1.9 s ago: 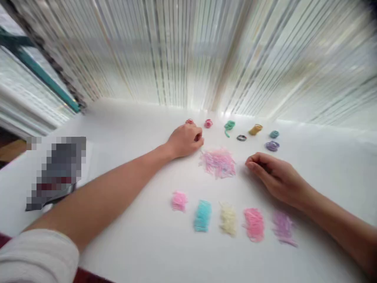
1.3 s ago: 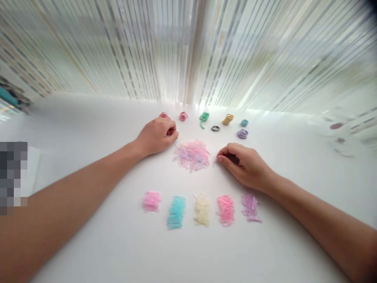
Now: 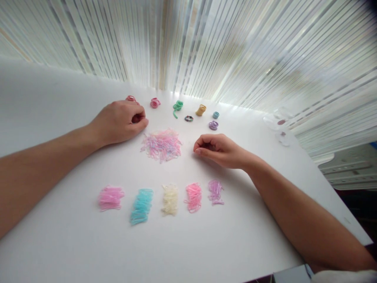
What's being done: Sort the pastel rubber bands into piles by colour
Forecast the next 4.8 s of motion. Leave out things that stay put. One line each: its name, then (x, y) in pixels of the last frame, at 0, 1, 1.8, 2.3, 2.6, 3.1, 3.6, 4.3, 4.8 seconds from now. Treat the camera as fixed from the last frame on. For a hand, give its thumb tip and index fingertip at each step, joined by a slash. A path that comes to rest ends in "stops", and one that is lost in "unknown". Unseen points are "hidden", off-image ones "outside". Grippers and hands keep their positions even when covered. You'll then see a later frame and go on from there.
purple rubber band: (193, 154) (217, 182) (217, 183) hidden hidden hidden hidden hidden hidden
right hand: (194, 154)/(198, 155) (220, 178)/(224, 183) (222, 181)/(221, 186) (212, 167)/(215, 167) (200, 146)/(206, 148) (199, 143)/(202, 148) (193, 147)/(191, 146) (192, 149)/(186, 144) (187, 157)/(179, 150)

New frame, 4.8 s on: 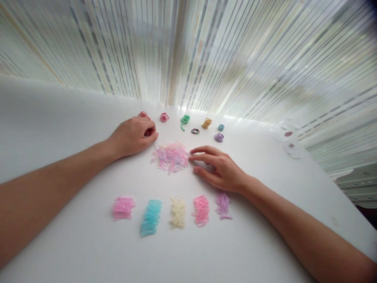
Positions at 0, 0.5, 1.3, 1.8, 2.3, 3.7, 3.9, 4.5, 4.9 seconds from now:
purple rubber band: hidden (189, 159) (192, 159) (193, 159) (192, 160) (227, 195) hidden hidden hidden
right hand: (195, 169)/(187, 162) (195, 170)/(186, 161) (200, 162)/(195, 166) (200, 161)/(197, 160) (197, 161)/(194, 163) (229, 193)/(232, 196) (233, 199)/(237, 206) (232, 205)/(234, 215) (234, 205)/(233, 215)

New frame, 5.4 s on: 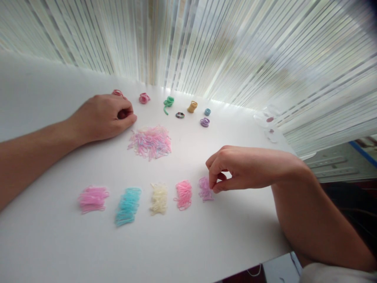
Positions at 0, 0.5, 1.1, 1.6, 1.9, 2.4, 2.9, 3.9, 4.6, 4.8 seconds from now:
purple rubber band: hidden hidden hidden hidden hidden (166, 158) (166, 163) (179, 162) stops
right hand: (216, 189)/(212, 195) (221, 184)/(220, 191) (195, 141)/(197, 146) (176, 163)/(164, 148) (173, 169)/(160, 153) (176, 164)/(167, 159) (178, 169)/(167, 165) (184, 158)/(180, 160) (184, 158)/(182, 161) (187, 157)/(185, 161)

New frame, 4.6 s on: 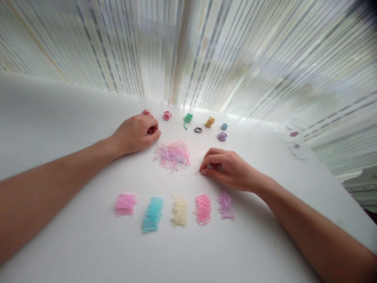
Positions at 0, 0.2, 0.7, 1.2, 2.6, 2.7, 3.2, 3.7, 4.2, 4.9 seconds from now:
purple rubber band: (197, 173) (199, 173) (223, 187) (227, 193) hidden hidden hidden hidden hidden hidden
right hand: (203, 171)/(201, 173) (206, 170)/(204, 173) (228, 187)/(230, 188) (231, 192)/(231, 196) (209, 153)/(216, 159) (209, 153)/(216, 159) (210, 153)/(217, 159) (210, 152)/(218, 159) (211, 152)/(218, 160) (210, 153)/(217, 162)

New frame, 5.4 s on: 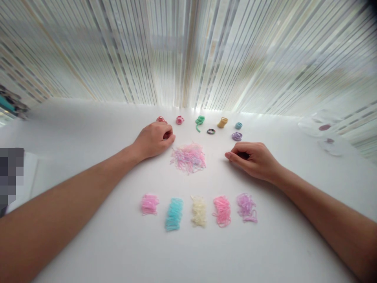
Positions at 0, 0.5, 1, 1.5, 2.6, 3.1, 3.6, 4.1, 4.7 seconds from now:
light blue rubber band: hidden hidden hidden (201, 167) (203, 166) (212, 159) (216, 169) stops
right hand: (225, 154)/(234, 163) (225, 158)/(231, 162) (207, 154)/(210, 159) (210, 168)/(206, 171) (211, 167)/(208, 169) (220, 159)/(218, 163) (227, 167)/(226, 172) stops

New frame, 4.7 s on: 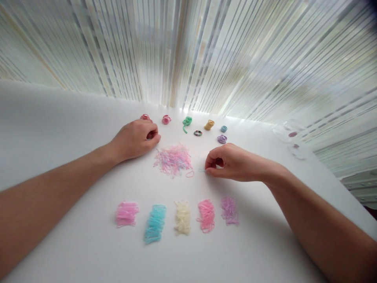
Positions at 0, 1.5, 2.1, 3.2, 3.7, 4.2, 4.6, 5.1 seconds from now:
light blue rubber band: (202, 171) (160, 209) hidden hidden hidden hidden hidden hidden
pink rubber band: (190, 174) (190, 174) (190, 174) (183, 179) (186, 177) (189, 175) hidden hidden
light blue rubber band: hidden hidden hidden hidden (181, 171) (186, 168) (185, 182) (184, 184)
right hand: (211, 171)/(209, 176) (172, 210)/(168, 219) (195, 170)/(195, 180) (185, 178)/(185, 180) (188, 173)/(186, 178) (195, 168)/(193, 173) (194, 180)/(191, 187) (194, 185)/(192, 190)

